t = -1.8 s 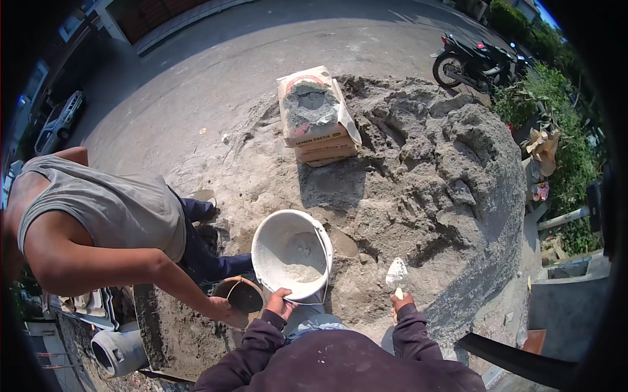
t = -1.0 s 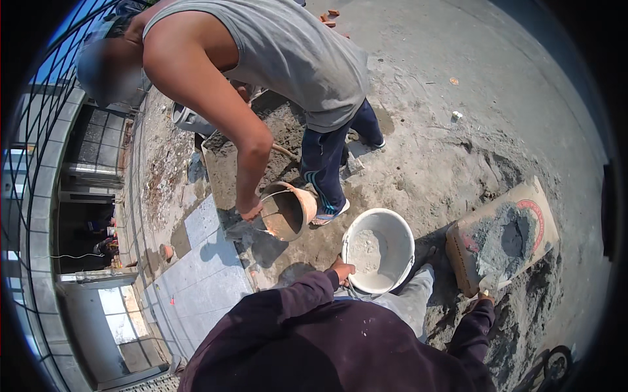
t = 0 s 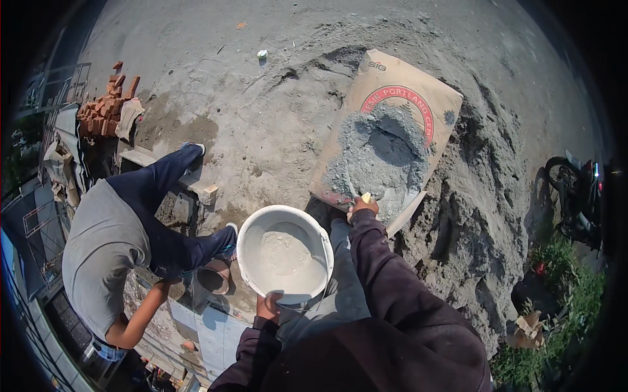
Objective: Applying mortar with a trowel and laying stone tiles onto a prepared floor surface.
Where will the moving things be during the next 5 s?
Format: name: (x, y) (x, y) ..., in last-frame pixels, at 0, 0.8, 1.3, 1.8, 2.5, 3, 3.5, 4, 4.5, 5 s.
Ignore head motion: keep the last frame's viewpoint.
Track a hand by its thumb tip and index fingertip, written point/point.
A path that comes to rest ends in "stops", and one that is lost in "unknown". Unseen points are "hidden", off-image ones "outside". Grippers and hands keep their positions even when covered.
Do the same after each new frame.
white plastic bucket: (285, 255) (307, 211) (314, 183) (325, 182) stops
steel trowel with pale handle: (370, 188) (372, 188) (365, 178) (334, 189) (397, 146) (374, 183) (373, 171) (337, 192) (408, 204) (395, 183)
left hand: (277, 299)/(280, 295) (294, 243)/(274, 223) (308, 212)/(287, 182) (326, 202)/(303, 176) (318, 206)/(295, 175) (309, 201)/(289, 170) (308, 202)/(287, 173) (325, 207)/(298, 178) (319, 203)/(294, 174) (320, 202)/(293, 173)
right hand: (356, 200)/(363, 199) (372, 203)/(376, 196) (373, 219)/(378, 202) (352, 218)/(346, 204) (396, 171)/(397, 168) (366, 206)/(375, 196) (372, 203)/(373, 195) (356, 225)/(354, 208) (396, 216)/(404, 212) (385, 212)/(389, 205)

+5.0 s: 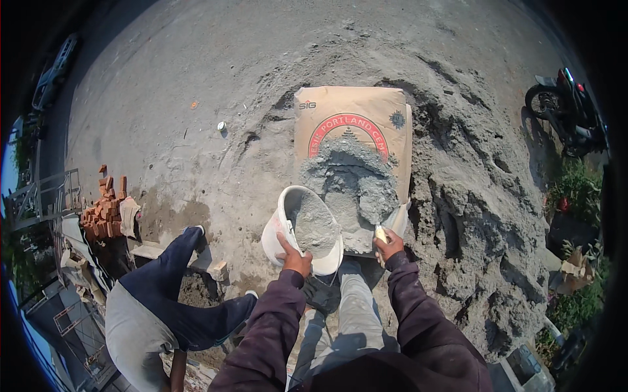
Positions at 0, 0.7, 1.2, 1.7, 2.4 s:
white plastic bucket: (305, 231) (306, 241) (321, 249) (297, 333) (393, 370)
steel trowel with pale handle: (376, 208) (329, 231) (329, 250) (311, 255) hidden
left hand: (308, 254)/(275, 236) (291, 269)/(269, 252) (307, 274)/(284, 260) (316, 346)/(304, 349) (400, 367)/(400, 361)
right hand: (375, 240)/(379, 231) (361, 256)/(351, 237) (371, 260)/(360, 242) (332, 257)/(316, 247) (305, 291)/(298, 284)

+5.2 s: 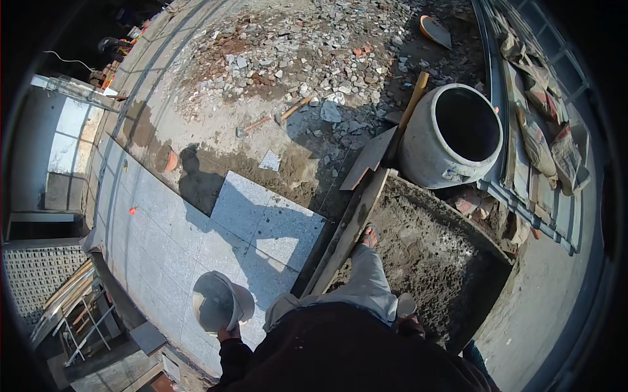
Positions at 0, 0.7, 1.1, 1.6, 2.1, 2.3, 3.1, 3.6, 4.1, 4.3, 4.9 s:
white plastic bucket: (221, 303) (264, 215) (251, 192) (244, 201) (220, 144) (217, 137) (195, 115) stops
steel trowel with pale handle: (405, 307) (449, 181) (372, 117) (299, 74) (235, 58) (228, 58) (205, 71) (189, 95) (176, 140) (182, 146) (184, 145)
left hand: (227, 320)/(228, 316) (271, 235)/(272, 233) (267, 205)/(269, 207) (271, 190)/(274, 191) (234, 139)/(242, 156) (230, 137)/(234, 152) (204, 114)/(204, 124) (229, 93)/(238, 96) (192, 141)/(196, 143) (186, 160)/(193, 164) (180, 155)/(181, 162)
right hand: (406, 321)/(415, 320) (445, 206)/(452, 200) (408, 114)/(414, 110) (310, 65)/(315, 62) (243, 51)/(245, 49) (235, 53)/(236, 50) (203, 65)/(203, 64) (190, 87)/(191, 88) (176, 127)/(174, 129) (181, 134)/(180, 136) (187, 140)/(186, 140)

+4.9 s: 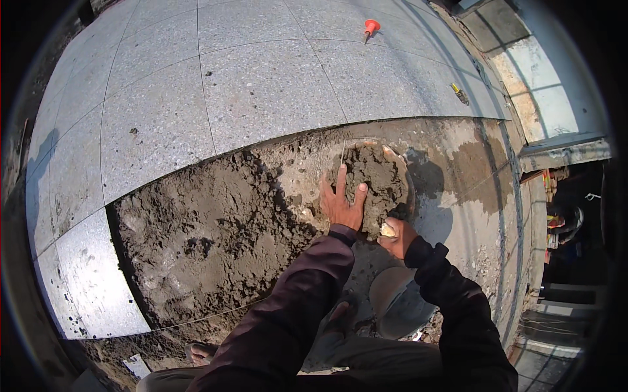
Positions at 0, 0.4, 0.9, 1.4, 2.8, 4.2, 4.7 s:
steel trowel with pale handle: (383, 218) (380, 219) (263, 189) (229, 233) (411, 202) (397, 236) (173, 276)
left hand: (365, 187)/(345, 168) (356, 206)/(334, 185) (163, 289)/(156, 267) (147, 304)/(138, 281) (209, 293)/(205, 272) (172, 324)/(158, 301) (128, 333)/(110, 312)
right hand: (379, 240)/(385, 233) (396, 248)/(397, 240) (282, 232)/(285, 206) (225, 235)/(233, 231) (429, 233)/(432, 222) (397, 263)/(406, 260) (174, 287)/(177, 286)

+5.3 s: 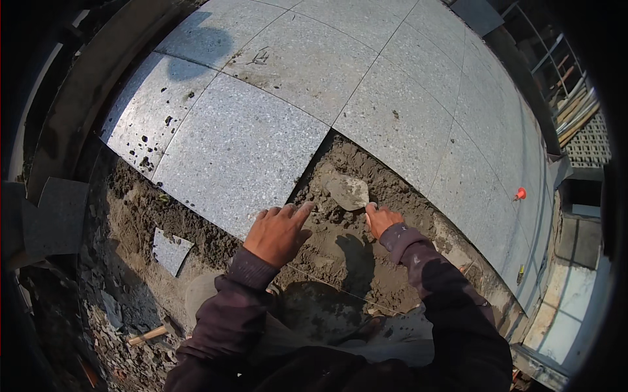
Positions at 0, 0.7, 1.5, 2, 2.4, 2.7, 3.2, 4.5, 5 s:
steel trowel with pale handle: (350, 194) (342, 167) (377, 176) (324, 191) (339, 220) (319, 189) (345, 245) (446, 303) (462, 313)
left hand: (305, 235)/(307, 204) (295, 311)/(298, 284) (289, 268)/(301, 245) (292, 262)/(304, 236) (263, 228)/(268, 204) (285, 227)/(294, 202) (284, 242)/(294, 217) (440, 295)/(439, 279) (358, 290)/(362, 268)
right hand: (368, 218)/(373, 210) (356, 187)/(360, 179) (385, 208)/(387, 203) (337, 211)/(340, 211) (348, 238)/(351, 232) (318, 219)/(325, 207) (365, 268)/(363, 252) (440, 311)/(442, 311) (456, 322)/(458, 323)

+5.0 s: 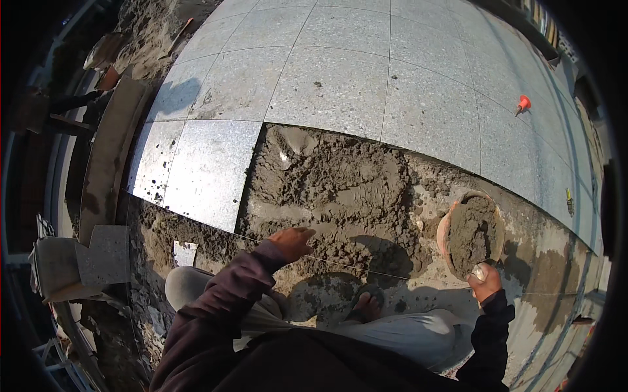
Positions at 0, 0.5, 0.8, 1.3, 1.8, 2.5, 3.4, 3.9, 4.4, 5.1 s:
steel trowel with pale handle: (476, 260) (363, 168) (350, 189) (351, 166) (333, 185) (356, 157) (370, 252) (496, 226) (471, 241) (470, 244)
left hand: (312, 250)/(315, 229) (265, 230)/(272, 213) (247, 226)/(254, 213) (254, 224)/(263, 212) (240, 225)/(248, 212) (248, 230)/(258, 217) (267, 243)/(282, 227) (377, 268)/(388, 251) (440, 250)/(435, 230) (441, 251)/(434, 245)
right hand: (470, 274)/(474, 274) (368, 191)/(375, 180) (350, 191)/(345, 202) (361, 185)/(373, 183) (334, 184)/(328, 189) (358, 174)/(371, 177) (379, 267)/(383, 273) (506, 245)/(508, 242) (479, 272)/(483, 273) (461, 261)/(461, 262)

